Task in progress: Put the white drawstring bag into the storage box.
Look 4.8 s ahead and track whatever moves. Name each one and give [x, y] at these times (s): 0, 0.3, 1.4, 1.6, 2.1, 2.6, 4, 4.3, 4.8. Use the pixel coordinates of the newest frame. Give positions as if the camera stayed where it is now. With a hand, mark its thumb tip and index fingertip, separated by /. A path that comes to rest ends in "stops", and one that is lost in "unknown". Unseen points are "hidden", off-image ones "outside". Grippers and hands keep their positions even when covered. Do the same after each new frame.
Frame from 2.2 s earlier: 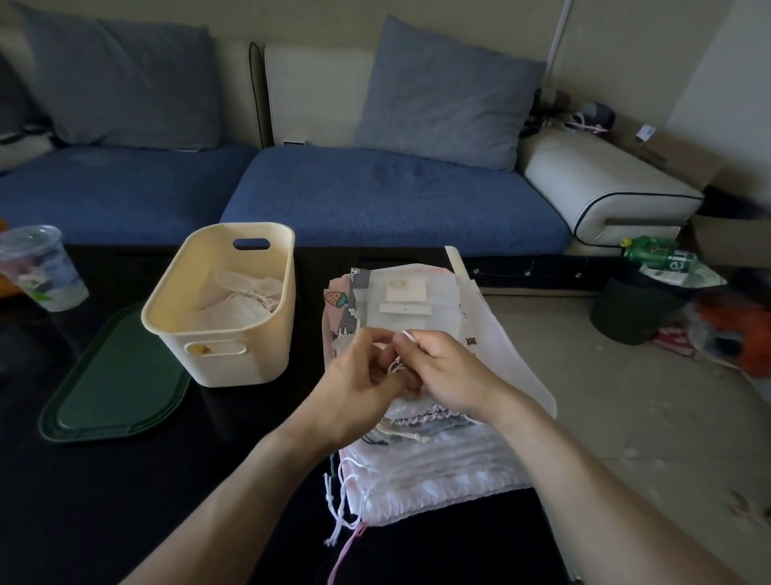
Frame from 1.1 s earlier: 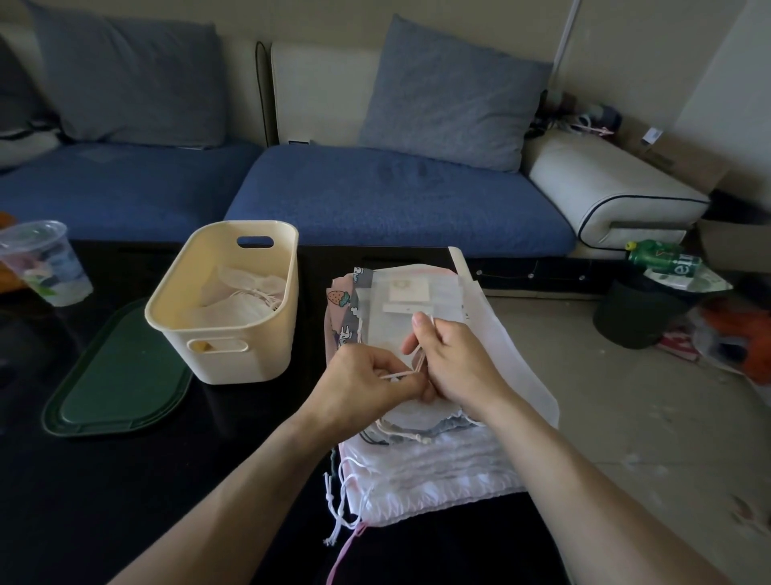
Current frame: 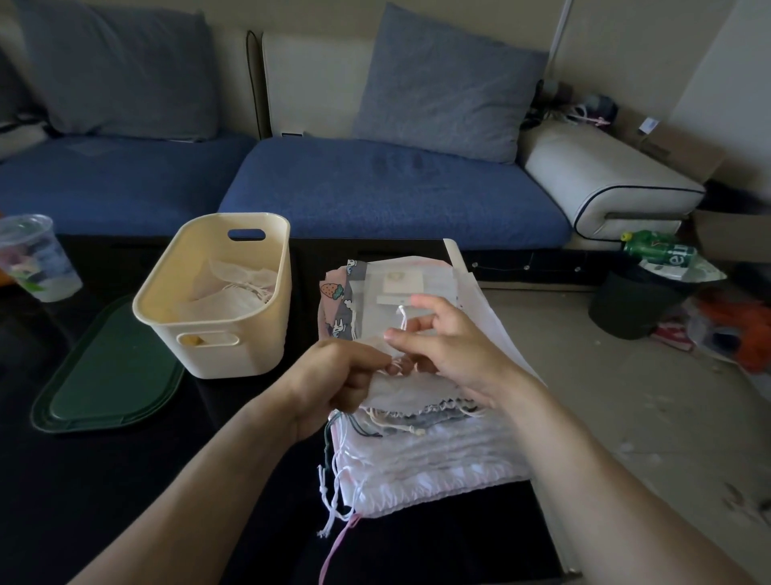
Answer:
small white drawstring bag: [404, 386] [390, 373] [390, 350] [392, 353] [376, 365] [364, 371] [377, 379] [383, 388] [364, 400]
left hand: [386, 365]/[392, 380] [377, 341]/[384, 363] [365, 333]/[365, 340] [364, 332]/[362, 348] [362, 344]/[359, 365] [333, 349]/[316, 383] [372, 347]/[376, 378] [380, 363]/[395, 395] [370, 348]/[378, 369]
right hand: [378, 333]/[403, 300] [377, 367]/[387, 348] [442, 298]/[447, 316] [432, 303]/[431, 309] [381, 392]/[382, 369] [382, 389]/[376, 399] [406, 333]/[404, 357] [393, 320]/[396, 349] [396, 338]/[406, 344]

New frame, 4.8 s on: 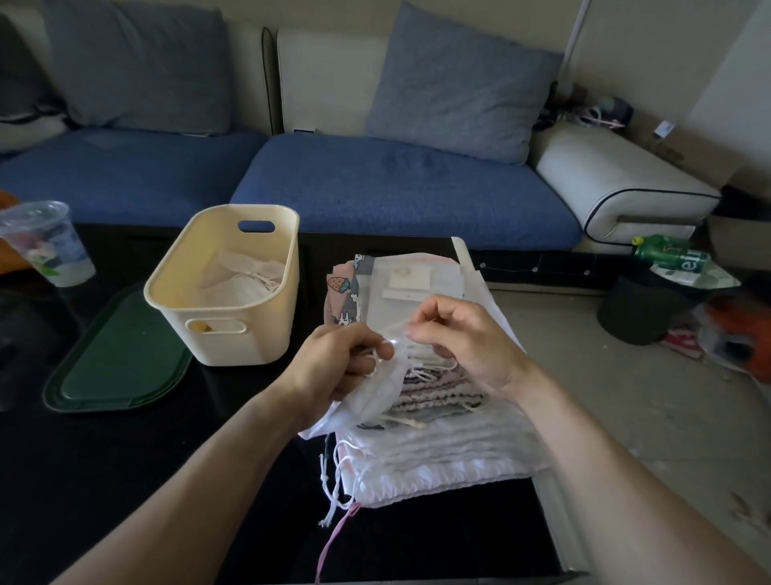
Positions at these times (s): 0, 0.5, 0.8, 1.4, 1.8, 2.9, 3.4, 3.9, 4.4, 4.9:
small white drawstring bag: [367, 390] [368, 405] [366, 409] [364, 412] [352, 403] [367, 391] [351, 401] [355, 401] [346, 404] [312, 395]
left hand: [375, 339]/[382, 360] [384, 349]/[383, 374] [389, 354]/[386, 381] [389, 333]/[400, 367] [370, 315]/[382, 342] [378, 338]/[384, 336] [376, 330]/[378, 343] [378, 333]/[378, 354] [365, 335]/[367, 357] [364, 349]/[365, 374]
right hand: [401, 330]/[411, 336] [388, 364]/[392, 361] [388, 383]/[402, 386] [398, 331]/[403, 341] [379, 356]/[391, 349] [386, 352]/[396, 358] [379, 352]/[391, 357] [379, 351]/[391, 355] [402, 380]/[414, 396] [386, 423]/[416, 438]

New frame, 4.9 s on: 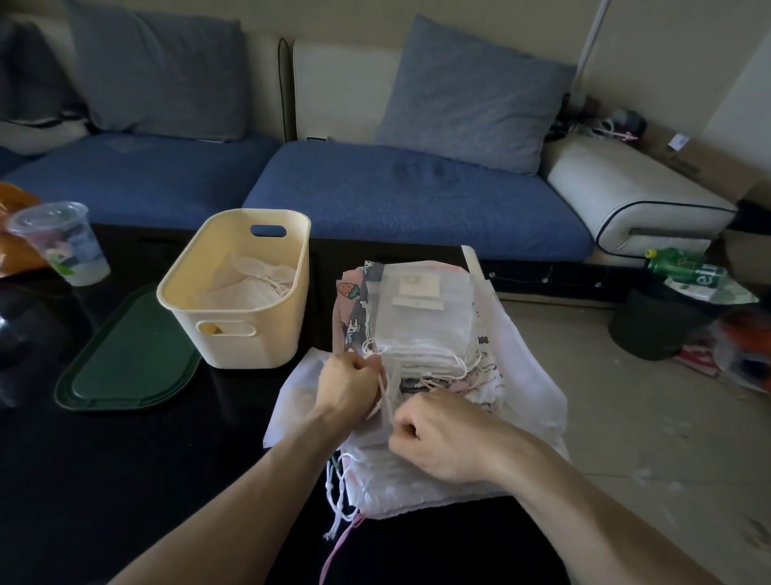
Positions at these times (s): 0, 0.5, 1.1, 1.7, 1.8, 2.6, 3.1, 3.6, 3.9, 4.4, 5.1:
small white drawstring bag: [319, 400] [336, 399] [348, 358] [360, 312] [347, 318] [235, 225] [249, 280] stops
small white drawstring bag with label: [423, 310] [423, 310] [423, 310] [423, 310] [423, 310] [423, 310] [423, 310] [423, 310] [423, 310] [420, 311] [405, 330]
left hand: [373, 356]/[373, 381] [367, 321]/[370, 348] [345, 344]/[350, 332] [342, 324]/[305, 267] [340, 296]/[310, 274] [227, 301]/[207, 283] [233, 299]/[218, 289] [296, 300]/[293, 299] [366, 359]/[373, 332] [384, 366]/[388, 330] [380, 352]/[377, 345]
right hand: [394, 432]/[425, 448] [381, 409]/[404, 440] [413, 324]/[402, 321] [380, 318]/[373, 310] [375, 313]/[364, 311] [261, 214]/[249, 190] [264, 268]/[257, 261] [286, 209]/[271, 207] [401, 292]/[399, 292] [444, 338]/[444, 335] [449, 361]/[444, 357]

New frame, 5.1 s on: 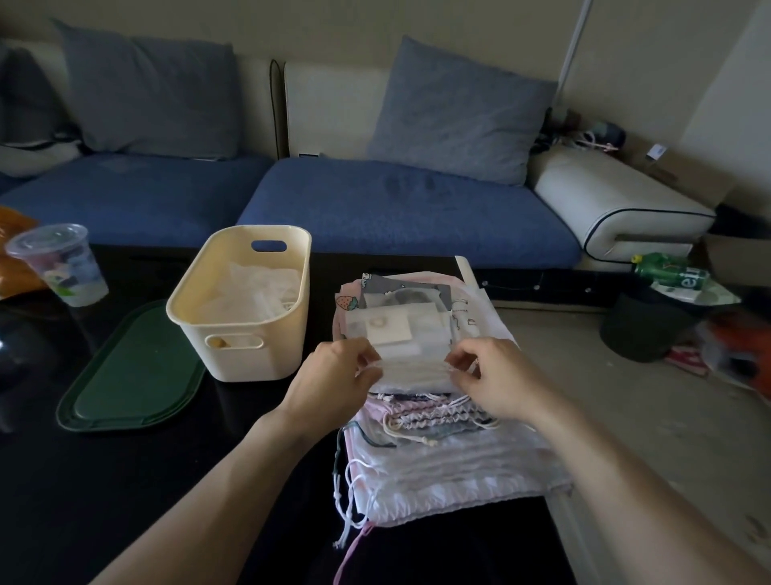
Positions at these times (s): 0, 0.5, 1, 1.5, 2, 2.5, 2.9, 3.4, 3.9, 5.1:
small white drawstring bag with label: [404, 340] [409, 348] [410, 361] [408, 354] [405, 372] [406, 385] [402, 384] [393, 370] [390, 383] [389, 378]
left hand: [381, 362]/[379, 355] [371, 352]/[361, 356] [359, 374]/[360, 376] [365, 315]/[382, 331] [383, 340]/[342, 362] [372, 415]/[353, 393] [368, 414]/[329, 440] [372, 331]/[327, 365] [365, 363]/[365, 293] [361, 408]/[381, 406]
right hand: [448, 368]/[444, 365] [462, 334]/[456, 363] [520, 316]/[524, 336] [491, 330]/[501, 340] [457, 359]/[474, 362] [466, 383]/[486, 379] [444, 347]/[462, 374] [415, 351]/[454, 384] [394, 392]/[434, 414] [428, 330]/[429, 334]

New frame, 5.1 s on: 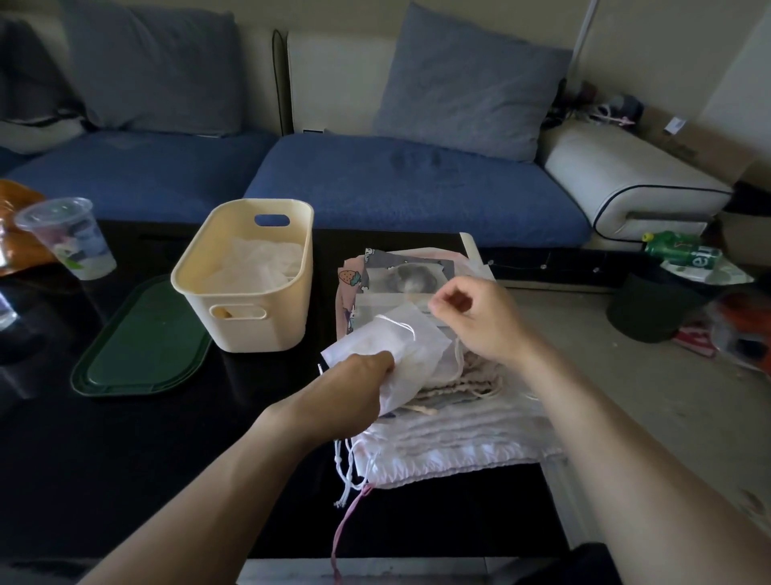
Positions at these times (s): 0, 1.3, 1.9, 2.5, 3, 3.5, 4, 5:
small white drawstring bag with label: [392, 352] [411, 383] [406, 387] [407, 384] [404, 384] [395, 378] [398, 383] [405, 395]
left hand: [362, 378]/[382, 376] [405, 336]/[390, 328] [403, 367]/[401, 355] [409, 367]/[401, 365] [397, 379]/[394, 380] [384, 344]/[367, 358] [388, 351]/[386, 378] [400, 382]/[397, 382]
right hand: [429, 302]/[430, 306] [393, 369]/[395, 376] [394, 353]/[401, 377] [396, 349]/[393, 371] [393, 348]/[393, 353] [395, 362]/[401, 357] [380, 349]/[392, 336] [400, 341]/[399, 345]

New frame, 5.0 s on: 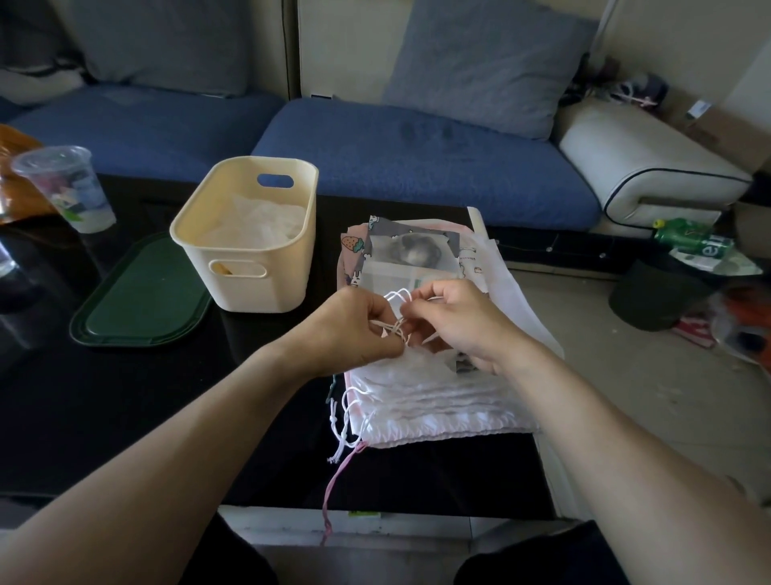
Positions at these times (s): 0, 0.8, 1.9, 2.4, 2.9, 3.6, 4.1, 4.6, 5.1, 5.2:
small white drawstring bag with label: [404, 359] [406, 338] [400, 340] [401, 331] [405, 333] [412, 332] [417, 331] [413, 337] [405, 332] [404, 332]
left hand: [399, 346]/[396, 346] [399, 302]/[392, 303] [382, 313]/[372, 317] [376, 285]/[378, 308] [394, 280]/[395, 298] [398, 308]/[390, 312] [398, 302]/[397, 304] [397, 306]/[395, 311] [379, 286]/[379, 297] [383, 292]/[382, 306]
right hand: [401, 306]/[400, 310] [390, 326]/[400, 304] [383, 319]/[388, 313] [399, 300]/[401, 326] [427, 270]/[434, 287] [444, 274]/[452, 291] [467, 271]/[469, 287] [420, 306]/[425, 314] [430, 307]/[445, 318] [432, 308]/[444, 324]

